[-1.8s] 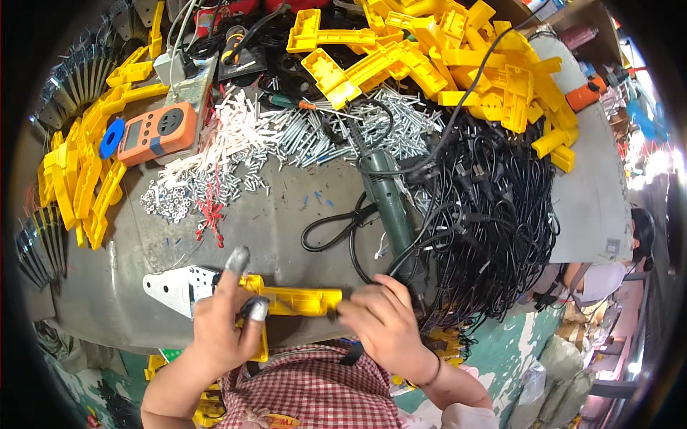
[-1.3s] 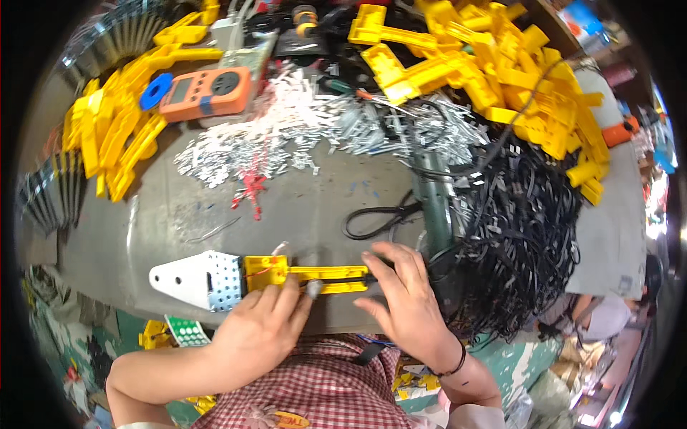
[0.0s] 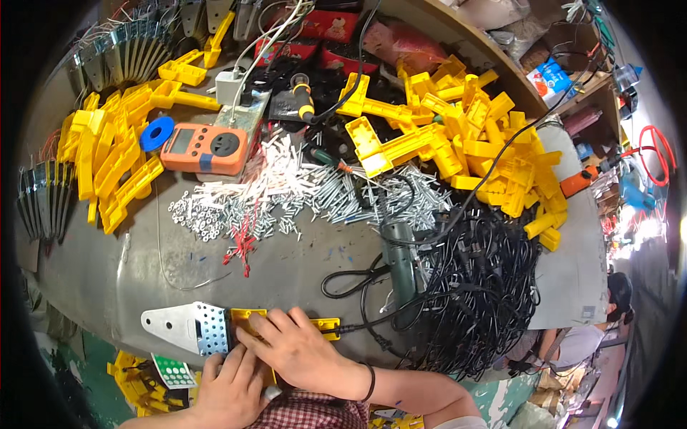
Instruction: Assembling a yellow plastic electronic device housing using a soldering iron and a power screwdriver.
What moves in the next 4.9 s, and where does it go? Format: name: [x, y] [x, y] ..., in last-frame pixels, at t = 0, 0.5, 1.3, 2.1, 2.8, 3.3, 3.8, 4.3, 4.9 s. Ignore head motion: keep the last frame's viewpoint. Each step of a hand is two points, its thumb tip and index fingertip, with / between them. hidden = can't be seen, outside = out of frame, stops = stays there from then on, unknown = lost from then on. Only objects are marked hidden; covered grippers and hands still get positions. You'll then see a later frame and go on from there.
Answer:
yellow housing base with metal heating plate: [238, 327] [246, 324] [241, 327] [228, 326] [235, 326] [226, 318] [242, 309] [248, 317] [248, 317]
yellow plastic housing cover: [386, 150] [402, 137] [344, 391] [269, 339] [266, 331] [307, 316] [314, 316] [287, 323] [287, 323]
left hand: [263, 395]/[259, 366] [275, 396]/[267, 357] [266, 390]/[266, 359] [238, 399]/[241, 383] [264, 352]/[247, 295] [303, 348]/[303, 290] [308, 332]/[320, 296] [272, 239]/[277, 231] [282, 242]/[290, 231]
right hand: [264, 348]/[246, 321] [424, 153]/[421, 135] [327, 367]/[320, 348] [298, 338]/[288, 296] [303, 335]/[300, 308] [317, 327]/[324, 315] [311, 239]/[312, 230] [322, 209]/[318, 200] [299, 394]/[292, 384]

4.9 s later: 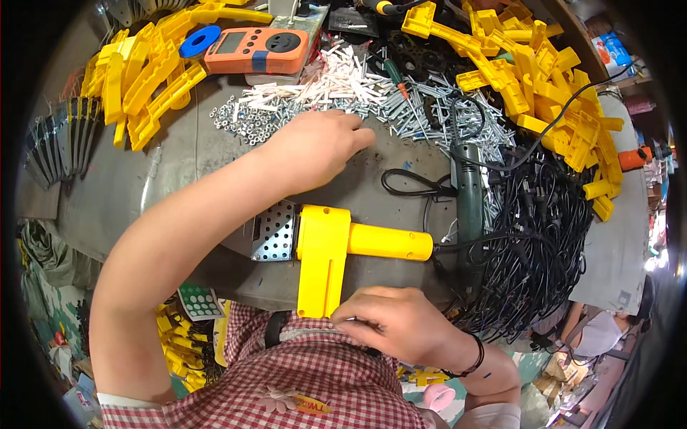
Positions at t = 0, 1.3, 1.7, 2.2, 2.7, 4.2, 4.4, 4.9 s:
yellow housing base with metal heating plate: [294, 233] [294, 233] [294, 233] [294, 233] [307, 226] [294, 234] [237, 208] [252, 205]
yellow plastic housing cover: [338, 247] [338, 247] [338, 247] [338, 247] [337, 229] [335, 248] [334, 247] [325, 263]
long silver screw: hidden hidden hidden hidden hidden [365, 287] [346, 279] hidden
left hand: [341, 156]/[351, 145] [287, 323]/[302, 310] [337, 161]/[350, 144] [388, 225]/[410, 203] [396, 270]/[419, 248] [335, 202]/[360, 189] [337, 209]/[368, 194] [354, 231]/[376, 215]
right hand: [342, 335]/[336, 322] [391, 171]/[387, 161] [395, 126]/[391, 121] [407, 272]/[407, 256] [445, 224]/[447, 206] [374, 301]/[381, 291] [358, 297]/[367, 287] [356, 283]/[358, 259]

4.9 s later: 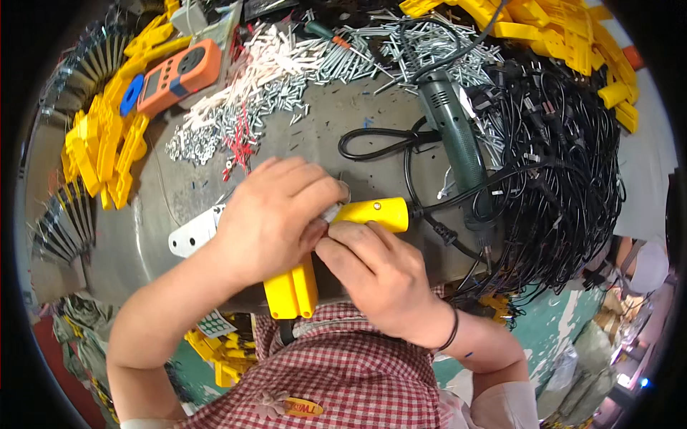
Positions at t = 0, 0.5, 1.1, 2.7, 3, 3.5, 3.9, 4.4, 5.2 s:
yellow housing base with metal heating plate: [206, 231] [207, 234] [236, 243] [252, 241] [250, 242] [238, 245] [246, 244] [241, 255] [247, 246]
yellow plastic housing cover: [301, 263] [307, 253] [312, 250] [291, 237] [285, 237] [302, 248] [290, 254] [287, 257] [291, 253]
dark green power screwdriver: [457, 145] [457, 145] [457, 145] [544, 223] [518, 230] [543, 78] [542, 98] stops
left hand: [319, 221]/[333, 198] [312, 233]/[313, 210] [335, 259]/[349, 207] [366, 265]/[365, 215] [352, 250]/[353, 229] [344, 263]/[353, 216] [271, 271]/[252, 204] [286, 286]/[253, 217] [284, 275]/[250, 217]
right hand: [336, 277]/[326, 252] [359, 256]/[354, 210] [400, 231]/[406, 188] [426, 278]/[468, 83] [405, 301]/[426, 70] [539, 125]/[561, 95] [340, 268]/[333, 214] [341, 264]/[335, 221] [335, 259]/[337, 217]

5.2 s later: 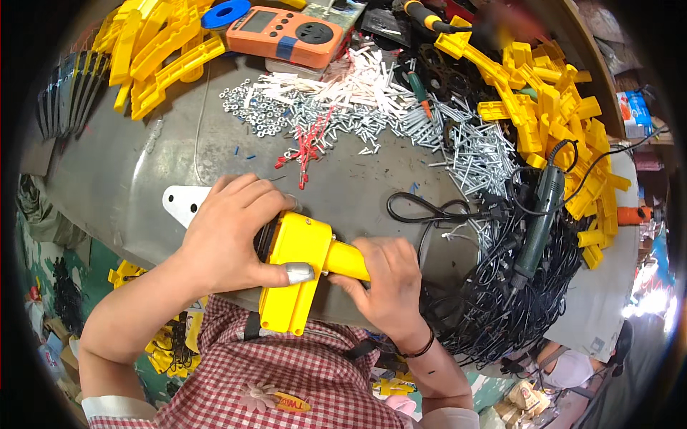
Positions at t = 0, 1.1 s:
yellow housing base with metal heating plate: [268, 236] [285, 242]
left hand: [293, 278]/[283, 210] [307, 279]/[297, 207]

